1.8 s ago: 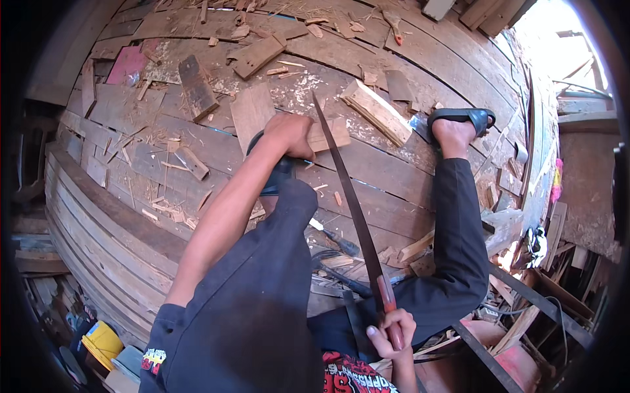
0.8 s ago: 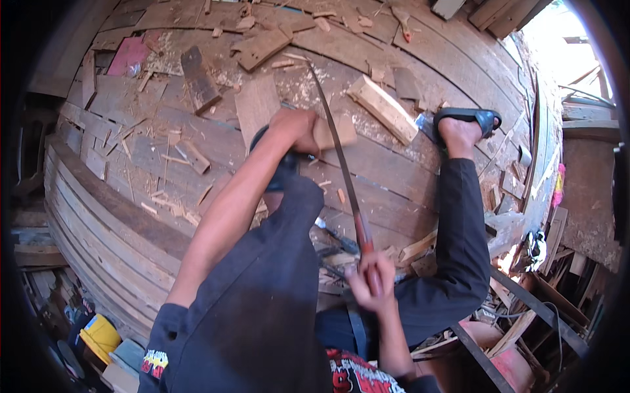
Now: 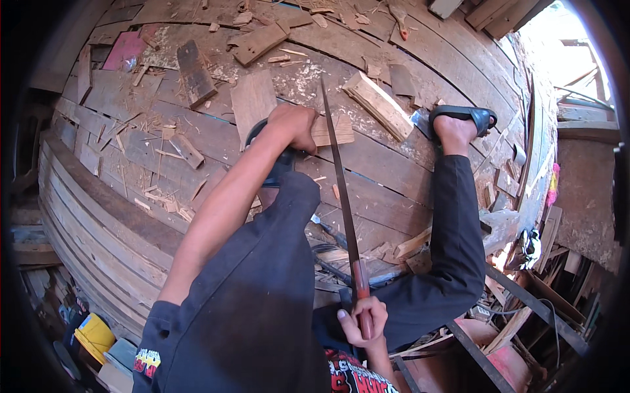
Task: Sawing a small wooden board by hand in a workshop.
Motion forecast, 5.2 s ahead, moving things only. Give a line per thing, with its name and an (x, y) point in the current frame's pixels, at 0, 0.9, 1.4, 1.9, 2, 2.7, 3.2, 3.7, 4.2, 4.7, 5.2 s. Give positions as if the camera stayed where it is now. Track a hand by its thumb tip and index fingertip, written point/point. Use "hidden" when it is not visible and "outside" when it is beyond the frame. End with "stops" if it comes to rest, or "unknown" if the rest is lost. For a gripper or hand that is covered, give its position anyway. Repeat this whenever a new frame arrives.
hand saw with red wooden handle: (346, 208) (330, 120) (337, 141) (335, 156) (336, 127) (342, 191) (350, 196) (344, 171) (346, 138) (355, 146) (413, 146)
left hand: (308, 154)/(304, 129) (318, 152)/(314, 128) (314, 155)/(311, 129) (312, 152)/(312, 127) (312, 152)/(310, 127) (307, 151)/(303, 131) (313, 145)/(309, 124) (309, 151)/(304, 127) (314, 154)/(311, 130) (314, 159)/(310, 131) (321, 158)/(313, 124)
right hand: (339, 304)/(355, 307) (338, 199)/(355, 202) (332, 223)/(347, 223) (336, 243)/(351, 247) (334, 216)/(348, 220) (342, 291)/(358, 292) (348, 287)/(362, 290) (349, 265)/(365, 264) (347, 215)/(362, 213) (344, 229)/(366, 211) (375, 219)/(398, 203)

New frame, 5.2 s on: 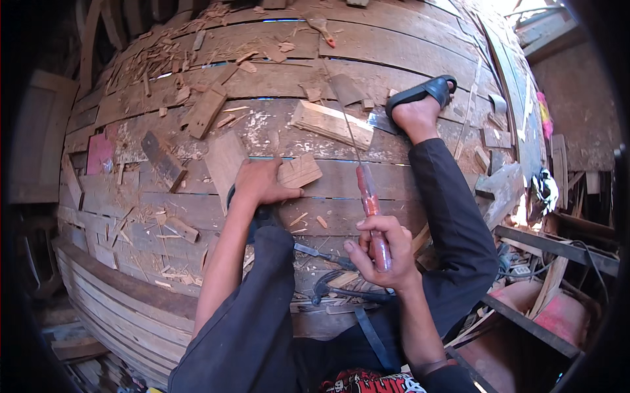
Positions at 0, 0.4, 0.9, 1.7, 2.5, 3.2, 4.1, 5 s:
hand saw with red wooden handle: (358, 162) (354, 154) (369, 157) (364, 146) (346, 158) (296, 177) (301, 190) (314, 201)
small wooden board with saw cuts: (291, 175) (290, 172) (294, 176) (285, 164) (276, 163) (281, 165) (285, 166) (278, 159)
left hand: (295, 197)/(279, 169) (295, 187)/(279, 163) (299, 190)/(279, 171) (284, 178)/(273, 160) (272, 177)/(264, 166) (284, 181)/(268, 172) (283, 181)/(274, 171) (272, 173)/(258, 163)
right hand: (348, 245)/(360, 225) (355, 220)/(372, 199) (389, 212)/(383, 205) (364, 200)/(366, 213) (350, 245)/(362, 249) (323, 265)/(341, 266) (332, 277)/(348, 283) (344, 295)/(359, 299)

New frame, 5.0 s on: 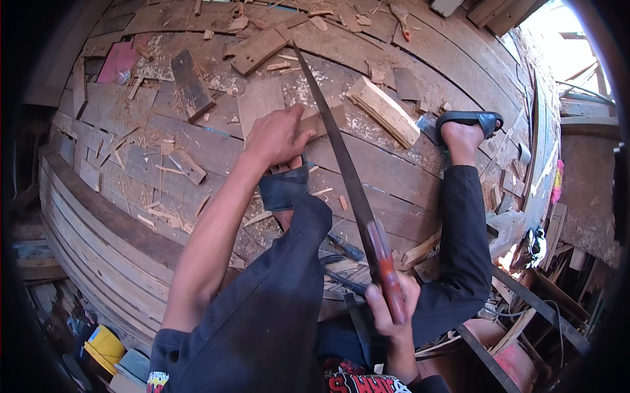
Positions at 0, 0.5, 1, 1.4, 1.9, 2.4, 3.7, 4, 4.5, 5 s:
hand saw with red wooden handle: (351, 182) (343, 183) (348, 189) (329, 200) (352, 212) (360, 223) (344, 207) (356, 226) (344, 219) (358, 220)
small wooden board with saw cuts: (311, 126) (308, 134) (305, 131) (287, 134) (309, 133) (314, 132) (288, 129) (305, 128) (297, 131) (317, 132)
right hand: (359, 286)/(371, 292) (356, 286)/(370, 293) (359, 285)/(370, 291) (355, 303)/(367, 307) (363, 318)/(376, 323) (363, 328)/(376, 332) (359, 309)/(373, 317) (366, 328)/(378, 333) (356, 317)/(366, 323) (355, 312)/(361, 317)

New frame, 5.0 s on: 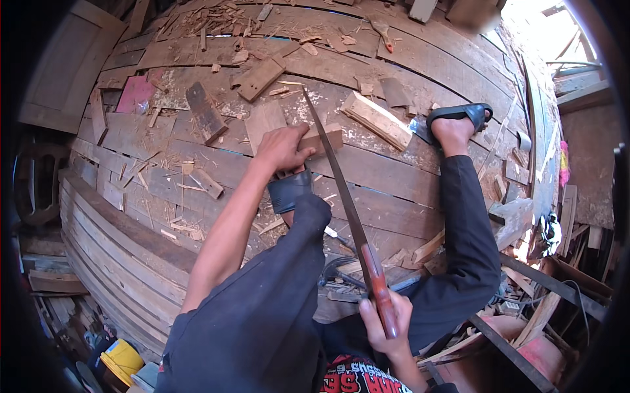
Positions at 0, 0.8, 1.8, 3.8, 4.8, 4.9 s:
hand saw with red wooden handle: (350, 210) (334, 183) (316, 172) (315, 186) (338, 188) (347, 216)
small wooden board with saw cuts: (313, 143) (300, 139) (289, 145) (284, 145) (305, 142) (307, 143)
left hand: (305, 150)/(296, 133) (300, 151)/(292, 133) (287, 155)/(279, 140) (303, 150)/(296, 128) (302, 151)/(294, 136) (306, 150)/(298, 133)
right hand: (355, 296)/(363, 303) (349, 259)/(355, 266) (333, 248)/(341, 256) (352, 250)/(358, 257) (344, 260)/(349, 263) (358, 300)/(360, 297)

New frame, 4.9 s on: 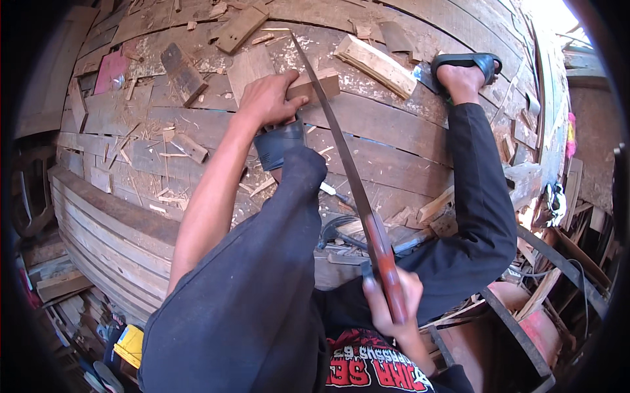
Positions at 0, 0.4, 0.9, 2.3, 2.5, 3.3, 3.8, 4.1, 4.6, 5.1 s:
hand saw with red wooden handle: (350, 174) (342, 155) (349, 166) (326, 131) (355, 184) (357, 122) (367, 96) (391, 91) (382, 99) (376, 100)
small wooden board with saw cuts: (303, 92) (298, 89) (300, 88) (295, 92) (301, 90) (322, 94) (307, 97) (301, 97) (313, 94) (314, 89)
left hand: (302, 99)/(292, 82) (297, 96)/(287, 81) (298, 96)/(289, 78) (294, 105)/(285, 88) (300, 101)/(291, 82) (320, 104)/(311, 86) (308, 107)/(300, 83) (311, 106)/(303, 87) (306, 108)/(295, 89) (299, 107)/(302, 80)
right hand: (363, 273)/(366, 269) (357, 246)/(361, 244) (363, 260)/(366, 255) (342, 219)/(352, 224) (370, 278)/(372, 259) (363, 206)/(369, 209) (387, 187)/(399, 155) (388, 183)/(399, 170) (360, 177)/(371, 173) (350, 186)/(365, 179)

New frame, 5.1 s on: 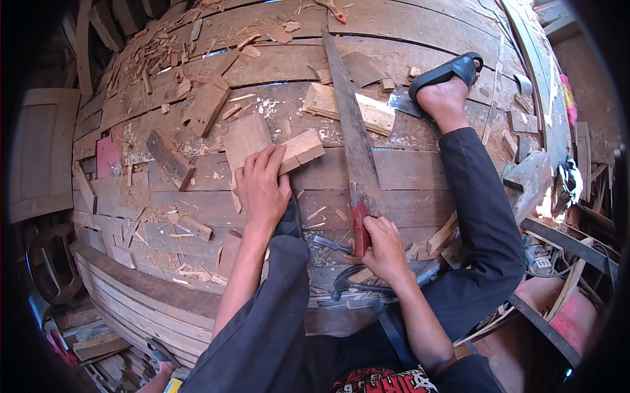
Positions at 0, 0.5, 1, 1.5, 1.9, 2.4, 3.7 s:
hand saw with red wooden handle: (358, 147) (347, 151) (359, 150) (361, 154) (370, 142) (399, 135) (325, 195)
small wooden board with saw cuts: (292, 153) (285, 154) (271, 142) (261, 143) (281, 150) (314, 160) (304, 159)
left hand: (283, 175)/(278, 148) (285, 173)/(275, 144) (273, 160)/(261, 142) (272, 163)/(247, 142) (290, 159)/(266, 142) (326, 182)/(307, 141) (306, 179)/(290, 151)
right hand: (349, 242)/(362, 232) (359, 244)/(359, 229) (350, 238)/(365, 229) (360, 227)/(371, 228) (379, 219)/(387, 223) (421, 211)/(431, 195) (346, 281)/(358, 285)

